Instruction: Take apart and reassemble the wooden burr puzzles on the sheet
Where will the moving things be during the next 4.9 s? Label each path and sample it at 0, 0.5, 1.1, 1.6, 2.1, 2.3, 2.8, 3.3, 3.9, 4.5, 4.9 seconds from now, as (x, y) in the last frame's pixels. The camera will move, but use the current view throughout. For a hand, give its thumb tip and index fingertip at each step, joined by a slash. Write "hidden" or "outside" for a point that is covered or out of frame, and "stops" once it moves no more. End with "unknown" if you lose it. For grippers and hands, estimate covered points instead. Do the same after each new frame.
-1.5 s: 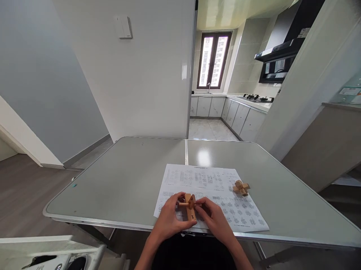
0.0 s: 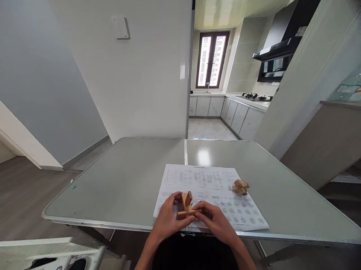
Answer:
dark wooden slotted piece: (185, 202) (187, 204) (186, 206) (168, 193) (176, 197) (177, 202) (180, 215) (181, 218) (175, 217) (179, 216) (178, 209)
dark wooden notched piece: (187, 214) (191, 212) (189, 217) (191, 205) stops
dark wooden notched piece: (189, 199) (190, 197) (185, 196) (166, 188) (176, 192) (179, 198) (185, 214) (184, 218) (184, 218) (188, 215) (189, 212)
left hand: (193, 218)/(186, 195) (194, 216)/(190, 199) (187, 208)/(187, 197) (174, 193)/(173, 187) (175, 194)/(177, 198) (174, 196)/(179, 201) (178, 198)/(182, 216) (175, 195)/(181, 212) (175, 195)/(178, 211) (179, 192)/(186, 204) (178, 188)/(184, 202)
right hand: (196, 212)/(193, 213) (199, 209)/(195, 210) (197, 213)/(193, 215) (200, 202)/(197, 201) (198, 202)/(196, 199) (196, 203)/(196, 200) (195, 213)/(191, 211) (193, 216)/(192, 219) (190, 217)/(192, 222) (196, 213)/(196, 217) (196, 211)/(198, 215)

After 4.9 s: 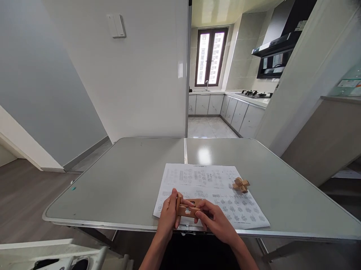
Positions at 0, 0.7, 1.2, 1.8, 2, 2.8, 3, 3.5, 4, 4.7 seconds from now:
dark wooden slotted piece: (178, 209) (181, 202) (186, 202) (187, 199) (167, 188) (192, 211) (191, 208) (196, 207) (195, 205) hidden
dark wooden notched piece: (193, 202) (193, 202) (193, 202) (193, 202) (193, 202) (193, 202) (193, 202) (197, 199) (197, 197) (172, 173)
dark wooden notched piece: (188, 211) (193, 204) (197, 202) (200, 200) (198, 195) (196, 193) (197, 191) (200, 193) (199, 190) hidden
left hand: (177, 188)/(184, 202) (183, 193)/(189, 192) (188, 194)/(192, 189) (189, 190)/(192, 184) (169, 181)/(173, 176) (195, 209)/(194, 207) (194, 206)/(194, 205) (197, 203)/(198, 191) (200, 199)/(198, 184) (172, 173)/(169, 165)
right hand: (196, 210)/(197, 215) (201, 203)/(199, 207) (205, 201)/(201, 205) (206, 199)/(203, 203) (206, 198)/(203, 201) (203, 193)/(201, 197) (203, 192)/(202, 194) (202, 192)/(200, 191) (203, 192)/(202, 191) (203, 195)/(201, 195)

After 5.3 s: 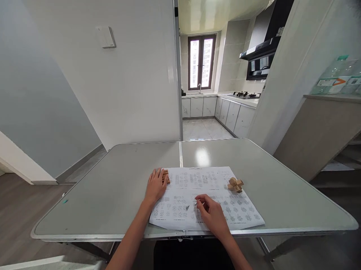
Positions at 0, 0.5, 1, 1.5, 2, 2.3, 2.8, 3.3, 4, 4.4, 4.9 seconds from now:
light wooden burr puzzle: (235, 185) (234, 186) (233, 186) (200, 212) (205, 240) (205, 239) (208, 247) (208, 230) (208, 228) (205, 226) (203, 221)
left hand: (167, 176)/(164, 170) (166, 177)/(164, 170) (166, 177)/(164, 170) (205, 236)/(199, 198) outside/(212, 228) outside/(210, 227) outside/(215, 232) outside/(206, 207) (214, 250)/(204, 204) (211, 244)/(198, 201) (200, 224)/(193, 199)
right hand: (197, 200)/(195, 202) (237, 188)/(240, 190) (234, 188)/(239, 195) (206, 218)/(204, 218) (208, 247)/(200, 251) (209, 246)/(203, 253) unknown

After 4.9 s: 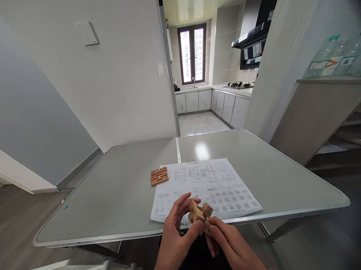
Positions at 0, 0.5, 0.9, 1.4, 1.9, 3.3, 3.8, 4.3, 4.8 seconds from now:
light wooden burr puzzle: (201, 214) (203, 205) (194, 191) (173, 198) (160, 209) (158, 195) stops
left hand: (198, 218)/(191, 194) (173, 198)/(164, 188) (167, 200)/(158, 190) (167, 211)/(159, 189) (164, 216)/(160, 192) (162, 199)/(149, 190) (148, 193)/(139, 187) (148, 195)/(143, 186) (146, 197)/(147, 187)
right hand: (210, 225)/(210, 242) (210, 208)/(207, 224) (199, 193)/(198, 205) (178, 197)/(178, 211) (163, 205)/(167, 223) (169, 198)/(166, 193) (209, 193)/(207, 194) (211, 196)/(209, 198) (211, 196)/(209, 198)

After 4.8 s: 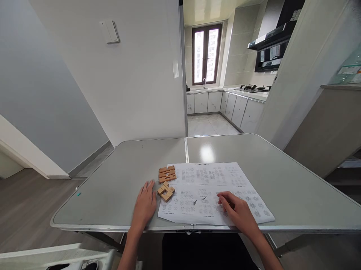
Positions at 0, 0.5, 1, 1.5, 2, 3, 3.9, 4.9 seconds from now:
dark wooden slotted piece: (168, 178) (168, 178) (168, 178) (168, 178) (168, 178) (177, 174) (208, 202) (204, 209)
dark wooden notched piece: (167, 174) (167, 174) (167, 174) (167, 174) (167, 174) (178, 169) (210, 192) (197, 192)
dark wooden notched piece: (166, 170) (166, 170) (166, 170) (166, 170) (166, 170) (176, 165) (207, 187) (199, 189)
left hand: (154, 192)/(155, 182) (154, 192)/(156, 183) (154, 192)/(156, 183) (154, 192)/(156, 183) (164, 177)/(163, 170) (176, 179)/(179, 163) (207, 206)/(211, 183) (195, 192)/(195, 196)
right hand: (220, 197)/(217, 199) (220, 197)/(217, 199) (220, 197)/(217, 199) (220, 197)/(217, 199) (221, 197)/(217, 199) (222, 196)/(218, 198) (220, 196)/(217, 199) (214, 212)/(211, 208)

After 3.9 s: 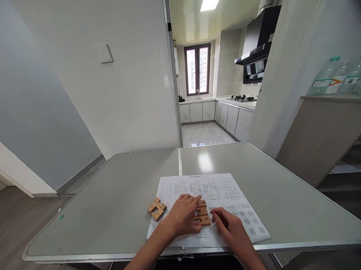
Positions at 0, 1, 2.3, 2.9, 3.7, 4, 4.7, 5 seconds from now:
dark wooden slotted piece: (202, 221) (198, 231) (194, 210) (183, 213) (179, 217) (180, 218) stops
dark wooden notched piece: (201, 212) (185, 216) stops
dark wooden notched piece: (200, 204) (190, 208) (183, 219) (183, 215) stops
left hand: (201, 227)/(204, 200) (186, 211)/(187, 215) (179, 218)/(183, 220) (179, 218)/(182, 221) (178, 220)/(181, 221) (178, 220)/(181, 225) stops
right hand: (213, 215)/(210, 218) (207, 234)/(205, 229) (196, 221)/(194, 204) (190, 229)/(183, 212) (191, 232)/(182, 219) (191, 232)/(182, 223) (189, 235)/(182, 223) (189, 235)/(182, 222)

